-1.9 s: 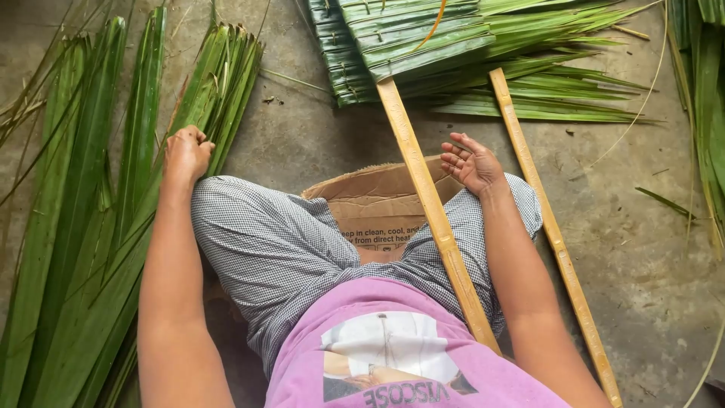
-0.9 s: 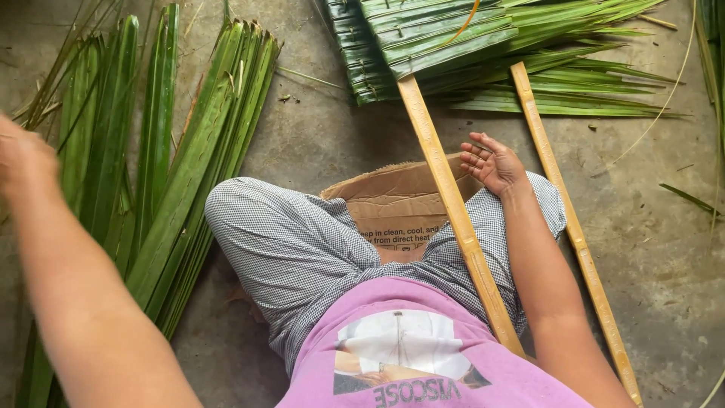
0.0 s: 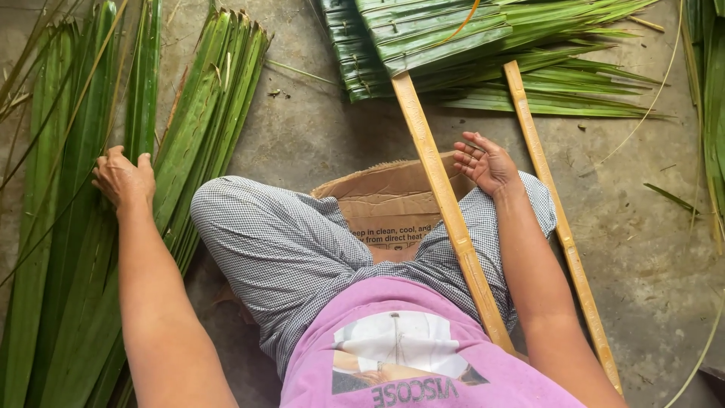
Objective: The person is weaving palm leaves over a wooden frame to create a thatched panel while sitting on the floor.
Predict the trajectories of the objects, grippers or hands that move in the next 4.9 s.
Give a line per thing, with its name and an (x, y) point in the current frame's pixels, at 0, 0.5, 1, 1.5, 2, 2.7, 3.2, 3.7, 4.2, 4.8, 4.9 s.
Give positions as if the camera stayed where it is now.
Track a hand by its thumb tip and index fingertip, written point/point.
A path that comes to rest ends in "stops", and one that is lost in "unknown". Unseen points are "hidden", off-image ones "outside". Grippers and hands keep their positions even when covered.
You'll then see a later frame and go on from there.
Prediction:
split bamboo slat: (568, 241) (568, 241) (568, 241) (568, 241) (573, 276) (597, 234) (614, 196) (586, 143) (583, 166) (622, 179) (625, 180)
narrow dark green palm leaf: (138, 142) (159, 152) (182, 139) stops
left hand: (145, 157)/(122, 150) (165, 149)/(152, 148) (119, 160)/(107, 153) (210, 133)/(200, 120) (233, 132)/(226, 123) (231, 129)/(228, 123) (239, 130)/(237, 124) (233, 122)/(231, 113) (232, 125)/(231, 118) stops
right hand: (476, 135)/(465, 134) (473, 132)/(464, 133) (475, 136)/(464, 134) (545, 144)/(543, 134) (540, 222)/(558, 217) (579, 182)/(583, 178) (579, 78)/(566, 98) (480, 61)/(478, 46) (496, 78)/(498, 67) (564, 86)/(564, 78) (556, 82)/(556, 75)

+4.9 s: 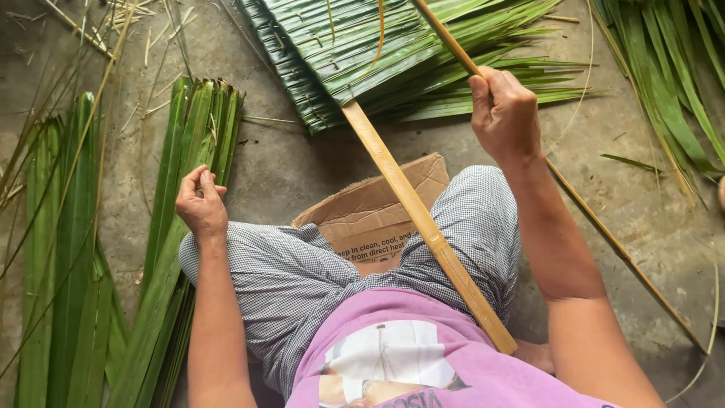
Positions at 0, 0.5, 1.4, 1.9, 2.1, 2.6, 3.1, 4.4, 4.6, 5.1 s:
split bamboo slat: hidden (388, 165) (352, 185) (312, 183) (282, 190) (164, 199) (63, 136) outside (91, 150) (193, 167)
left hand: (208, 174)/(207, 168) (207, 201)/(167, 189) (232, 227)/(206, 211) (168, 232)/(125, 229) (112, 247)/(80, 250) (38, 239)/outside (103, 247)/(43, 243) (187, 183)/(168, 168) (122, 179)/(125, 168) (36, 225)/(78, 183)
right hand: (474, 77)/(474, 71) (344, 167)/(338, 149) (324, 202)/(315, 179) (434, 213)/(431, 213) (548, 148)/(489, 138) (481, 95)/(471, 80) (450, 93)/(451, 86) (430, 88)/(430, 80) (452, 104)/(452, 95) (490, 132)/(492, 120)

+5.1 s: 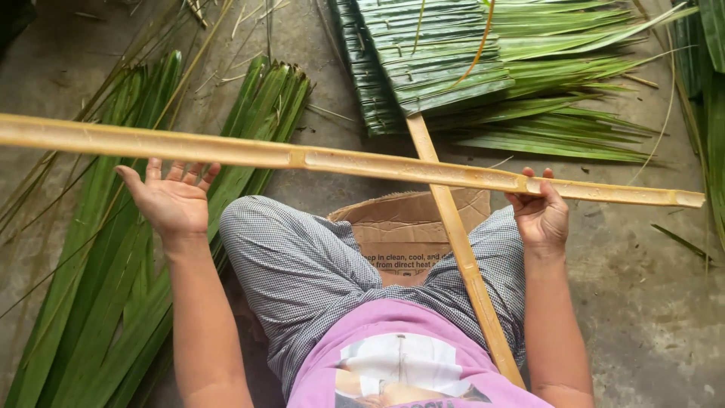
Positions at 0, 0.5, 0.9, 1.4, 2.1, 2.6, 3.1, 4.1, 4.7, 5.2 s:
split bamboo slat: (304, 158) (417, 182) (350, 161) (300, 115) (306, 106) (308, 110) (299, 89) (347, 22) (511, 24) hidden
left hand: (120, 173)/(158, 143) (171, 162)/(204, 127) (158, 198)/(189, 164) (136, 188)/(134, 184) (176, 211)/(153, 212) (93, 200)/(88, 199) (189, 223)/(175, 216) stops
right hand: (546, 183)/(551, 172) (696, 225)/(708, 215) (595, 193)/(606, 184) (514, 156)/(516, 154) (515, 161)/(516, 158) (513, 164)/(516, 158) (526, 154)/(526, 150) (590, 73)/(598, 63) (607, 25)/(591, 5) (483, 28)/outside

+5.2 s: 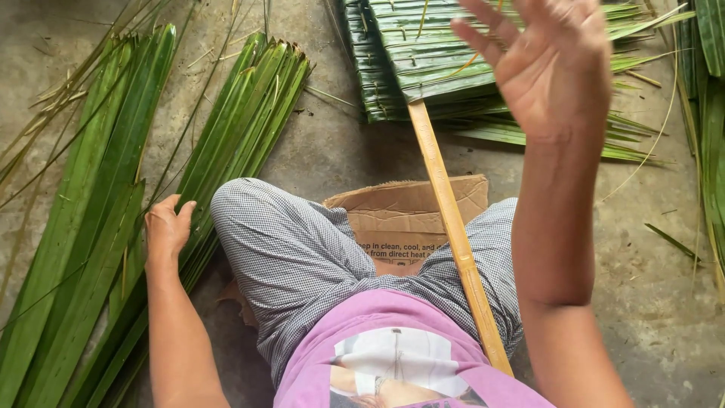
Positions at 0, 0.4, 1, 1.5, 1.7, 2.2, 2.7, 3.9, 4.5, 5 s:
long green palm leaf: hidden (172, 227) (152, 249) (217, 170) (257, 91) (315, 93) (310, 103) (324, 111) stops
left hand: (190, 205)/(175, 197) (187, 193)/(181, 185) (244, 215)/(256, 189) (327, 167)/(337, 139) (283, 100)/(273, 68) (186, 182)/(180, 178) (200, 186)/(186, 182) (155, 195)/(143, 188) (160, 189)/(146, 177) (159, 184)/(157, 179)
right hand: (521, 12)/outside (442, 150)/(438, 158) (365, 208)/(348, 196) (426, 149)/(409, 130) (477, 137)/(464, 117) (500, 140)/(486, 124) (499, 143)/(480, 129) unknown

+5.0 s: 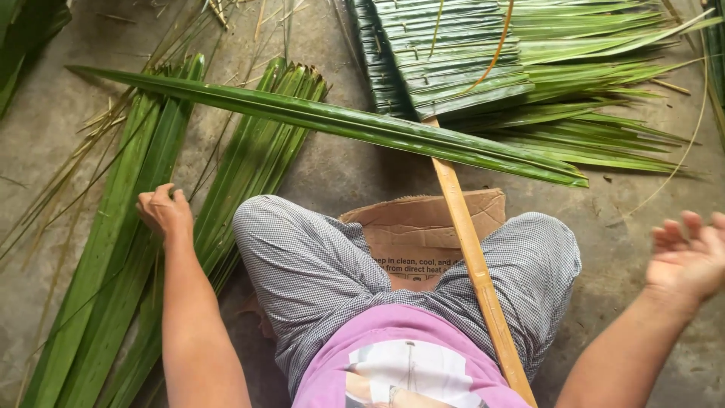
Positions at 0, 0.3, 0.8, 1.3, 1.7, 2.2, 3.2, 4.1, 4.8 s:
shorter green palm leaf: hidden hidden hidden hidden hidden hidden hidden (155, 280) (244, 195)
broad dark green palm leaf: (147, 204) (147, 204) (147, 204) (156, 207) (175, 220) (176, 202) stops
left hand: (176, 192)/(175, 187) (158, 193)/(146, 188) (162, 193)/(145, 192) (154, 198)/(147, 198) (163, 200)/(164, 198) (179, 191)/(174, 180) (225, 205)/(206, 195) (202, 227)/(182, 225) (250, 188)/(228, 192)
right hand: (710, 231)/(721, 215) (557, 190)/(540, 181) (524, 187)/(508, 177) (516, 188)/(503, 180) (506, 187)/(492, 181) (506, 184)/(489, 176) (505, 180)/(492, 176) (501, 181)/(489, 176) (490, 163)/(488, 163)

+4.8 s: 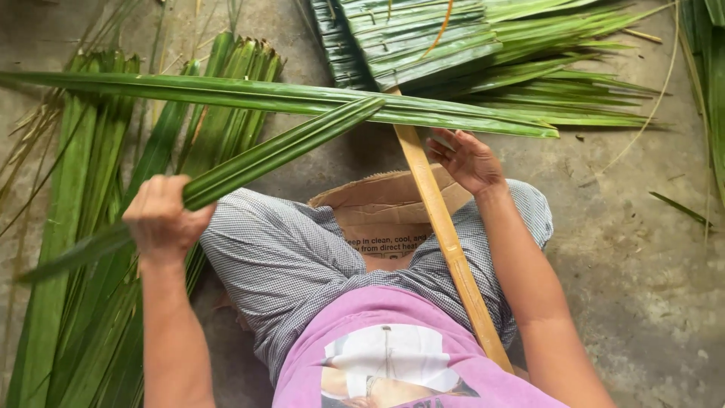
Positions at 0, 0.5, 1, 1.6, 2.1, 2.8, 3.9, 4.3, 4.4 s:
long green palm leaf: (278, 97) (274, 93) (284, 145) (293, 154) (293, 154) (281, 157) (285, 156) (278, 162) (279, 162)
shorter green palm leaf: (204, 189) (337, 109) (335, 108) (334, 127) (333, 130) (321, 136) stops
left hand: (210, 181)/(185, 187) (383, 106)/(371, 90) (398, 108)/(396, 92) (383, 120)/(380, 104) (384, 119)/(379, 105) (400, 141)/(393, 107) (394, 139)/(387, 104) (371, 115)/(380, 101) (374, 113)/(375, 99)
right hand: (461, 135)/(459, 136) (480, 118)/(469, 120) (474, 118)/(461, 123) (470, 115)/(459, 119) (473, 110)/(461, 116) (469, 96)/(471, 104) (413, 94)/(418, 106) stops

